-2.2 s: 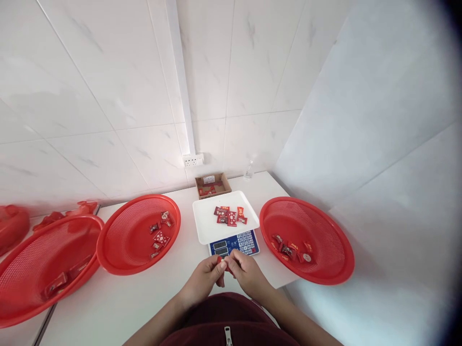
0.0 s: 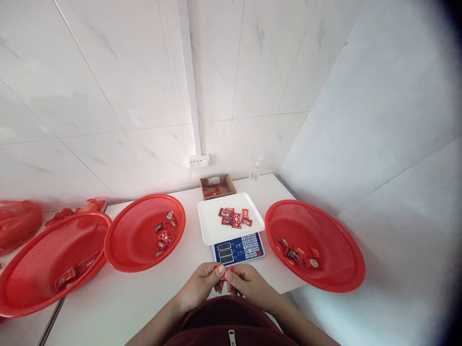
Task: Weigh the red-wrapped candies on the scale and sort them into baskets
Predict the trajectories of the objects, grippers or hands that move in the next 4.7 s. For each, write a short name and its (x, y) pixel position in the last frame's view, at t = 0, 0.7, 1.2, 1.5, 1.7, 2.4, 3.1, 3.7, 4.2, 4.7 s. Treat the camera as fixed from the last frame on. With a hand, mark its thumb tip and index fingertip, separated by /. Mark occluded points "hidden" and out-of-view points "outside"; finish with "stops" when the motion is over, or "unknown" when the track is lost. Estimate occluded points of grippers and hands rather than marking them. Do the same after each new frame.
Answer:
right hand: (224, 271)/(230, 292) (223, 269)/(222, 292) stops

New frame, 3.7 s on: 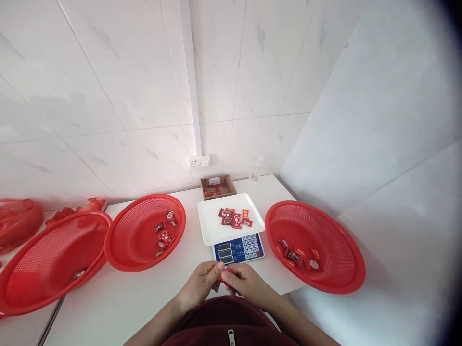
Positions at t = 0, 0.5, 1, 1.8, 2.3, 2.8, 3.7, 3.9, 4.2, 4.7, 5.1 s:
small red candy: (224, 276) (227, 272) (226, 273) (226, 273) (225, 274) (225, 271) (222, 269) (231, 250) (234, 240) (258, 242) (311, 234)
left hand: (225, 262)/(226, 284) (227, 262)/(226, 287) (227, 265)/(226, 286) (225, 264)/(221, 286) (225, 265)/(224, 288) (224, 261)/(224, 286) (223, 260)/(222, 276) (221, 264)/(217, 273) (221, 271)/(217, 279) (218, 277)/(214, 284) (235, 269)/(232, 276)
right hand: (220, 271)/(220, 291) (220, 273)/(219, 294) (221, 274)/(221, 293) (220, 272)/(218, 292) (220, 271)/(218, 293) (219, 266)/(219, 290) (222, 261)/(226, 278) (230, 247)/(228, 257) (234, 243)/(230, 247) (255, 243)/(254, 248) (308, 233)/(305, 237)

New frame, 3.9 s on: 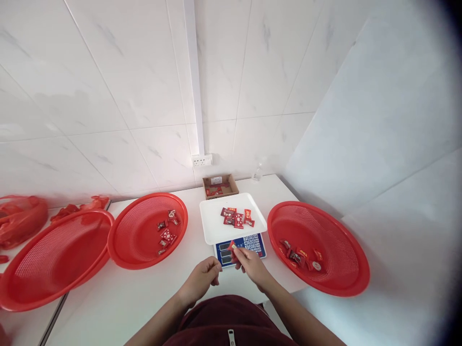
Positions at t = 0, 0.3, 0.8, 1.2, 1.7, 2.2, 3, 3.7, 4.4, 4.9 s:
small red candy: (233, 249) (237, 239) (260, 242) (315, 235) (334, 251) stops
bunch of dark red candies: hidden hidden (296, 256) (296, 256) (299, 252) (314, 239) (297, 244) (310, 237) (274, 217) (273, 220)
left hand: (223, 263)/(220, 272) (224, 270)/(219, 278) (220, 276)/(216, 283) (238, 268)/(234, 275) (254, 263)/(250, 268) (261, 264)/(257, 270) (283, 237)/(283, 253) (295, 238)/(293, 258) (267, 223)/(267, 230) (268, 226)/(268, 234)
right hand: (233, 247)/(230, 257) (236, 242)/(233, 247) (258, 243)/(256, 247) (312, 234)/(309, 237) (296, 262)/(296, 253) (304, 242)/(307, 240) (288, 249)/(288, 253) (306, 234)/(308, 251) (309, 264)/(305, 254) unknown

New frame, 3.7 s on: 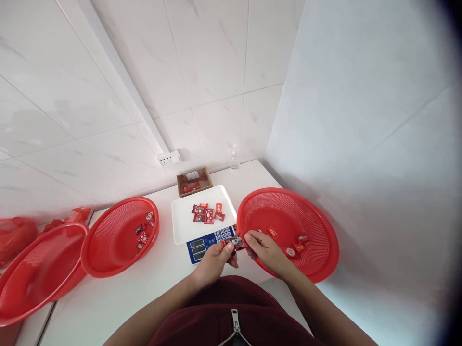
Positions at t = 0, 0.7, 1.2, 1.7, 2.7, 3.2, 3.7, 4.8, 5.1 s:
bunch of dark red candies: (236, 241) (206, 222) (209, 224) (207, 229) (210, 234) (206, 237) (206, 238) (202, 238) (200, 245)
bunch of orange-red candies: hidden hidden hidden hidden hidden hidden (278, 230) (287, 232) (263, 230)
left hand: (233, 240)/(236, 258) (205, 226)/(215, 231) (209, 229)/(217, 235) (205, 235)/(213, 242) (209, 240)/(215, 246) (204, 244)/(211, 250) (204, 244)/(211, 251) (199, 243)/(205, 253) (196, 250)/(201, 262)
right hand: (244, 234)/(250, 250) (280, 252)/(279, 241) unknown

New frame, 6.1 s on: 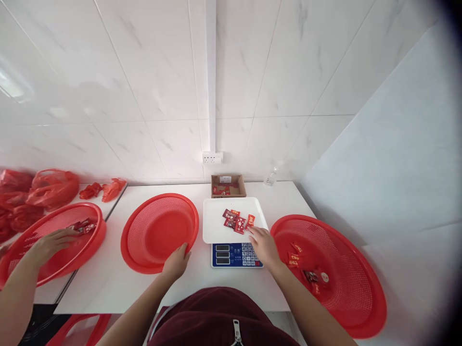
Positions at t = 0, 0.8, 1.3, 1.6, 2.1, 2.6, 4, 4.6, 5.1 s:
red plastic basket: (160, 233) (163, 242) stops
dark red candy: (230, 223) (205, 247) (181, 238) (186, 239) stops
dark red candy with white picture: (228, 214) (228, 214) (228, 214) (229, 217) (207, 250) (185, 234) (188, 228) stops
red candy with white dots: (240, 225) (240, 225) (240, 225) (240, 225) (240, 225) (239, 227) (215, 245) (213, 251) (170, 240)
left hand: (188, 252)/(187, 245) (210, 241)/(213, 244) (185, 231)/(186, 236) (183, 237)/(185, 239) (210, 245)/(209, 256) (185, 232)/(189, 241) (215, 238)/(213, 252) (209, 243)/(207, 257) (184, 239)/(188, 241)
right hand: (253, 236)/(248, 230) (203, 254)/(199, 240) (231, 220)/(231, 214) (235, 220)/(233, 217) (213, 251)/(212, 255) (237, 229)/(236, 224) (218, 243)/(223, 256) (214, 249)/(217, 262) (252, 231)/(252, 227)

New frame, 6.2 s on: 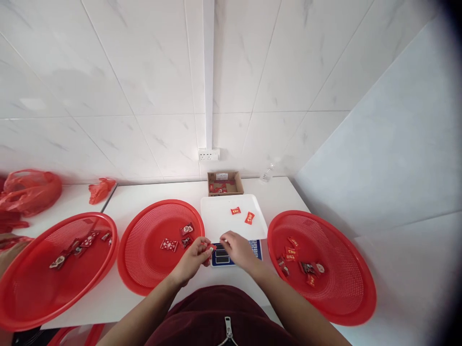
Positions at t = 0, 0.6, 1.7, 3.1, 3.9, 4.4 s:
small crimson candy: (212, 247) (185, 242) hidden hidden hidden hidden
orange-red candy: (250, 218) (247, 221) (213, 238) (178, 237) stops
orange-red candy: (235, 210) (235, 210) (235, 210) (236, 221) (238, 260) (235, 268)
left hand: (213, 249)/(211, 246) (186, 243)/(186, 244) (212, 238)/(212, 248) (193, 238)/(195, 241) (232, 249)/(229, 264) (232, 255)/(225, 271)
right hand: (223, 240)/(219, 239) (249, 223)/(243, 220) (211, 239)/(211, 238) (237, 225)/(233, 220) (234, 254)/(235, 272) (235, 259)/(239, 280)

